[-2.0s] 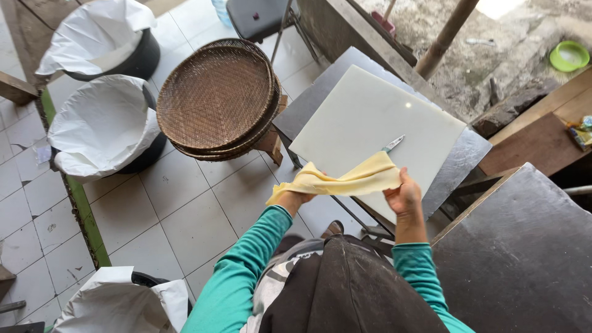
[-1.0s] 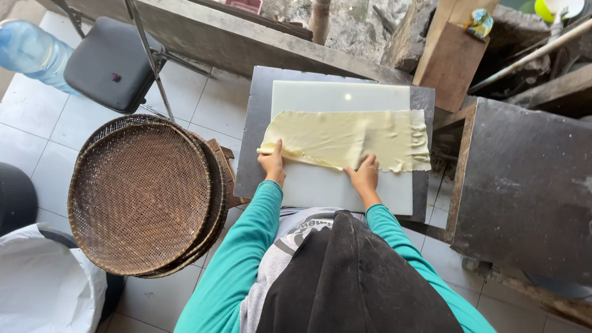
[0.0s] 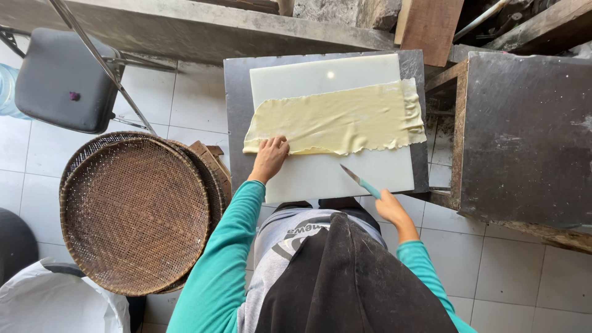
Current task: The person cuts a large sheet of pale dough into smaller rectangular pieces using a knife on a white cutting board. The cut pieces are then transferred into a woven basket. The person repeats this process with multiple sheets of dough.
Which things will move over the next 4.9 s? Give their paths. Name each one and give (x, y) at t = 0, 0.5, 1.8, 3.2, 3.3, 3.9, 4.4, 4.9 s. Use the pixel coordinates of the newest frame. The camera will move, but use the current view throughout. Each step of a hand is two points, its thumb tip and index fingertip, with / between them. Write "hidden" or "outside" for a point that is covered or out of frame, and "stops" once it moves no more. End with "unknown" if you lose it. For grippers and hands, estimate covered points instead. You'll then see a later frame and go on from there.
pale dough sheet: (337, 119) (337, 117) (316, 133) (339, 158) stops
teal-handled knife: (362, 182) (370, 101) (369, 96) (385, 121) (392, 118) (324, 143) (348, 141) (310, 144)
left hand: (286, 152)/(286, 149) (301, 149)/(301, 135) (360, 166)/(360, 162) (299, 152)/(286, 141) (306, 149)/(297, 133) (292, 201)/(289, 188) (288, 101)/(281, 102) (277, 118)/(261, 99)
right hand: (377, 196)/(379, 195) (369, 115)/(371, 115) (364, 116)/(378, 109) (378, 137)/(390, 135) (384, 135)/(396, 133) (328, 150)/(333, 140) (346, 151)/(349, 151) (326, 155)/(312, 145)

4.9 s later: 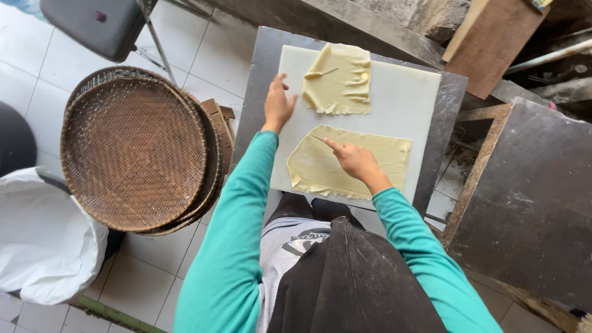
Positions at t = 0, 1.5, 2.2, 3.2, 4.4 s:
teal-handled knife: (326, 142) (351, 163) (402, 182) (329, 208) (394, 135)
left hand: (300, 101)/(289, 77) (295, 164)/(305, 132) (293, 178)/(309, 146) (324, 146)/(324, 124) (377, 160)/(379, 139)
right hand: (338, 154)/(327, 140) (373, 173)/(356, 161) (418, 197)/(398, 181) (324, 225)/(328, 209) (391, 154)/(396, 139)

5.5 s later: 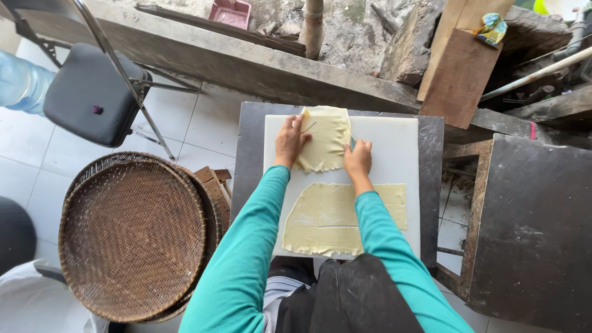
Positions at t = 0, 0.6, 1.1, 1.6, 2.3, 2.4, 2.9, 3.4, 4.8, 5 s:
teal-handled knife: (352, 142) (366, 160) (323, 146) (311, 137) (332, 140) (360, 142) (312, 162) (346, 143) (344, 195) (383, 207)
left hand: (307, 134)/(301, 119) (309, 134)/(305, 127) (301, 152)/(283, 132) (295, 160)/(279, 152) (299, 167)/(294, 133) (299, 168)/(295, 133) (294, 177)/(296, 137) (306, 149)/(298, 125) (336, 142)/(331, 121) (299, 152)/(287, 137)
right hand: (345, 146)/(356, 145) (351, 169)/(363, 167) (331, 154)/(325, 147) (316, 140)/(306, 138) (345, 142)/(332, 141) (371, 146)/(360, 143) (327, 166)/(315, 163) (349, 159)/(347, 142) (343, 218)/(348, 196) (433, 225)/(449, 212)

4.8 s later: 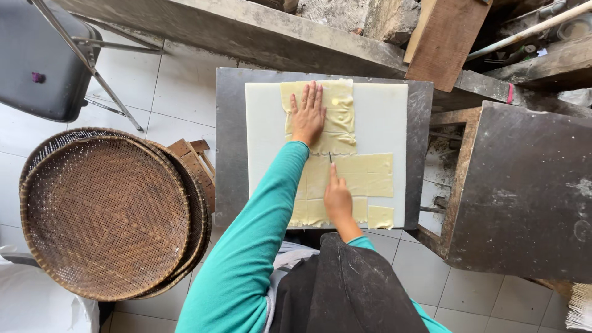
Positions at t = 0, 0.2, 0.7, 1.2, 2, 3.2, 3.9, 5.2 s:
pale dough sheet: (337, 190) (337, 190) (337, 190) (322, 192) (109, 225) stops
teal-handled knife: (331, 163) (371, 173) (490, 204) stops
white cutting board: (327, 154) (327, 154) (320, 160) (315, 179) (154, 237) (317, 150) stops
small squarish dough piece: (320, 117) (320, 117) (320, 117) (293, 123) (65, 218) stops
left hand: (323, 107)/(318, 85) (285, 120)/(271, 103) (241, 203)/(224, 203) (221, 212)/(226, 214) (129, 329)/(138, 319) (555, 302)/outside outside outside
right hand: (332, 185)/(337, 163) (420, 188)/(436, 175) (397, 193)/(407, 189) (388, 195)/(382, 195) (167, 195)/(164, 194) (399, 243)/(405, 233) outside outside

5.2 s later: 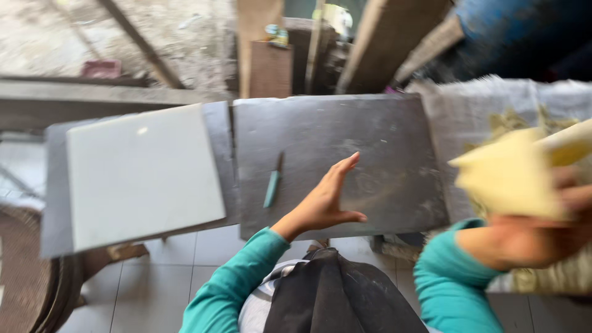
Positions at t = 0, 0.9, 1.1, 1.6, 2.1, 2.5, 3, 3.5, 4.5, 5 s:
teal-handled knife: (274, 181) (274, 181) (274, 181) (274, 181) (274, 181) (274, 181) (268, 162) (163, 148) (178, 150) (167, 122)
long pale dough sheet: (518, 176) (104, 226) (126, 216) (148, 187) (108, 136) (152, 173) (148, 175) (137, 156) (111, 161) (139, 191)
rectangular dough piece: hidden hidden hidden hidden hidden hidden hidden hidden (184, 145) (164, 134)
left hand: (361, 218)/(353, 158) (32, 228)/(43, 211) (61, 224)/(68, 218) (93, 206)/(97, 209) (22, 169)/(22, 165) (101, 208)/(84, 206) (122, 166)/(121, 159) (112, 147)/(108, 132) (130, 166)/(129, 164) (150, 195)/(149, 191)
right hand: (481, 189)/(496, 181) (106, 231)/(100, 210) (134, 205)/(137, 200) (178, 174)/(191, 170) (167, 103)/(171, 102) (229, 153)/(237, 149) (246, 167)/(254, 166) (150, 151)/(153, 140) (167, 164)/(172, 154) (151, 133)/(152, 133)

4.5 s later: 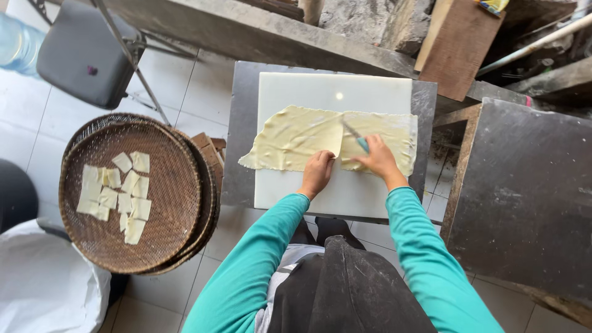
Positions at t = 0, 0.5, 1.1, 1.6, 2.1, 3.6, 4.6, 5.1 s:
teal-handled knife: (358, 138) (369, 107) (373, 174) (366, 106) (410, 72) (319, 183) (312, 197) (389, 208)
long pale dough sheet: (296, 141) (315, 180) (327, 182) (325, 187) stops
rectangular dough piece: (381, 142) (374, 128) (335, 122) (335, 128) (355, 66) (334, 136) stops
left hand: (332, 161)/(332, 158) (354, 203)/(352, 197) (305, 156)/(285, 143) (311, 112)/(308, 97) (308, 74)/(311, 65) (276, 207)/(260, 187) (276, 218)/(293, 179) (274, 214)/(291, 178)
right hand: (357, 159)/(364, 148) (357, 123)/(359, 123) (361, 183)/(373, 184) (365, 118)/(374, 112) (395, 85)/(401, 82) (325, 196)/(322, 187) (333, 210)/(314, 202) (399, 224)/(381, 212)

